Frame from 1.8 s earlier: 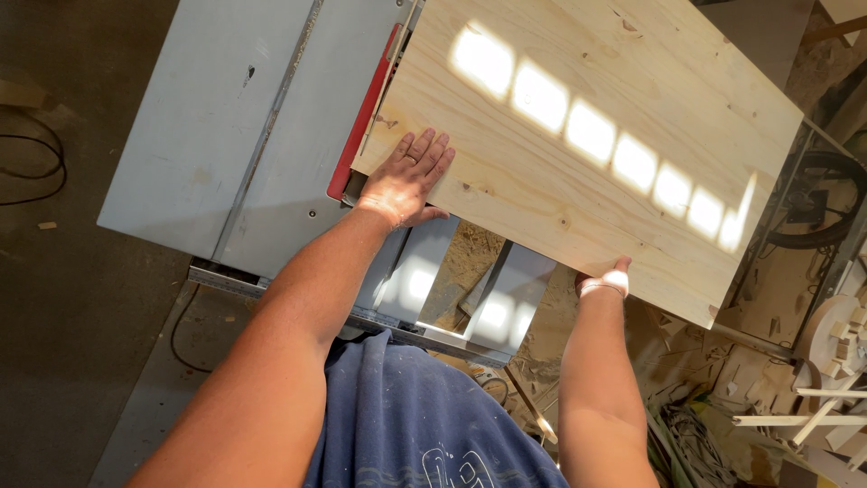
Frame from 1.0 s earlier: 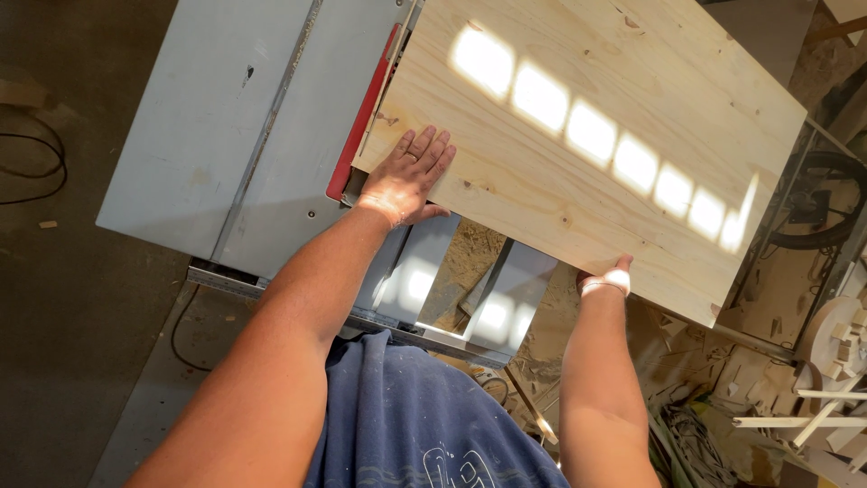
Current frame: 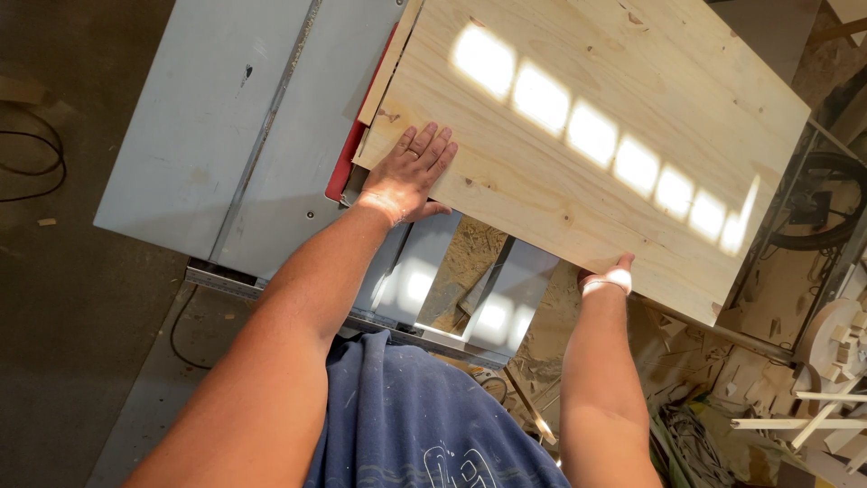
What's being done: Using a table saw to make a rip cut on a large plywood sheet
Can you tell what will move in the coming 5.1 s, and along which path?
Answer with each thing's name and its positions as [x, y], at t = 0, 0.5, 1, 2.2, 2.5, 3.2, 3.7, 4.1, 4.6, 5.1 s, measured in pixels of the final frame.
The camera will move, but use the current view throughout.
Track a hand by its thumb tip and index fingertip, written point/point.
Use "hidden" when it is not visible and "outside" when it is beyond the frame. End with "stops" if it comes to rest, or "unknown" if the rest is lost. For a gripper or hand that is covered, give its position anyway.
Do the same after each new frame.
large light plywood sheet: [580, 126] [581, 126] [581, 125] [583, 122] [582, 121] [585, 114] [592, 114] [603, 129] [608, 188] [574, 260]
left hand: [447, 214]/[454, 146] [447, 214]/[454, 146] [447, 213]/[454, 145] [447, 208]/[454, 141] [448, 207]/[454, 138] [450, 199]/[456, 131] [459, 188]/[466, 121] [463, 207]/[474, 140] [451, 277]/[465, 217] [416, 359]/[424, 304]
right hand: [635, 264]/[612, 274] [635, 264]/[612, 273] [635, 264]/[611, 272] [635, 262]/[610, 269] [635, 261]/[610, 267] [636, 253]/[611, 259] [641, 250]/[615, 263] [644, 264]/[615, 281] [623, 323]/[603, 333] [612, 391]/[579, 397]

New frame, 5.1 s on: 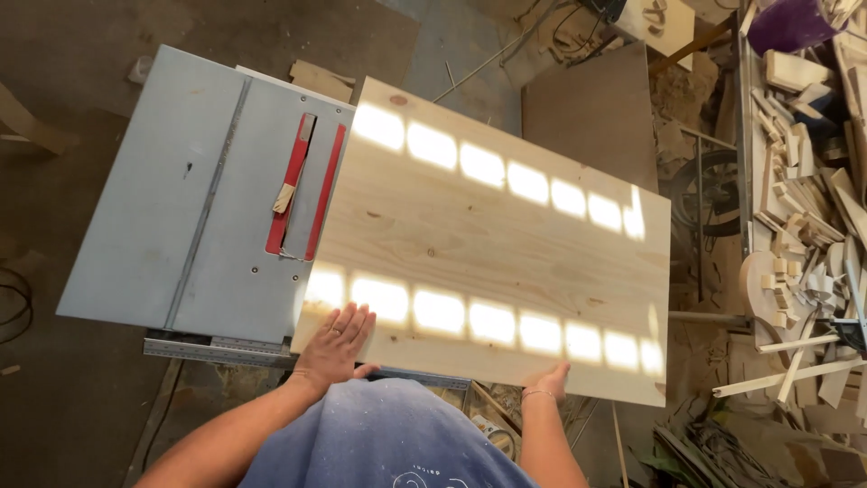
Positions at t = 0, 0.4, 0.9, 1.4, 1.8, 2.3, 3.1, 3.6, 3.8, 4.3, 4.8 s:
large light plywood sheet: [494, 251] [489, 262] [448, 266] [358, 291] [332, 290] [343, 286] [502, 263] [518, 270] [506, 269] [467, 256] [445, 250]
left hand: [378, 370]/[374, 314] [360, 371]/[369, 327] [342, 356]/[339, 326] [189, 371]/[193, 373] [180, 312]/[185, 302] [166, 357]/[181, 358] [349, 351]/[343, 315] [336, 365]/[345, 317] [323, 369]/[337, 324] [313, 376]/[329, 325] [302, 307]/[313, 275]
right hand: [569, 362]/[548, 382] [554, 374]/[561, 404] [327, 320]/[342, 257] [307, 330]/[329, 253] [306, 330]/[327, 256] [301, 327]/[322, 248] [326, 314]/[347, 241] [332, 315]/[349, 251] [325, 317]/[346, 251] [322, 313]/[358, 287] [320, 316]/[359, 286]

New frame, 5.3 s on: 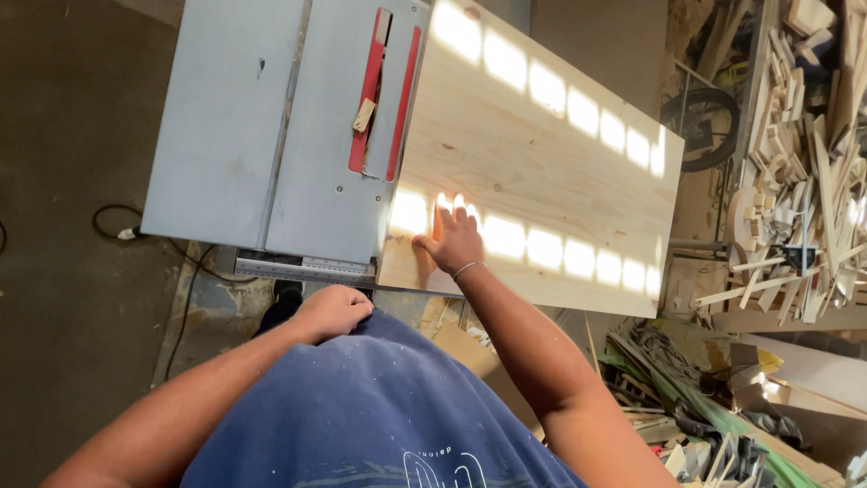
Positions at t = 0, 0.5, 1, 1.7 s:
large light plywood sheet: [535, 175] [556, 176] [553, 172] [561, 180]
left hand: [368, 304]/[370, 303] [443, 199]/[401, 174] [459, 235]/[443, 191] [452, 210]/[435, 179]
right hand: [412, 236]/[440, 207] [423, 235]/[441, 212] [433, 231]/[440, 208] [594, 208]/[604, 207]

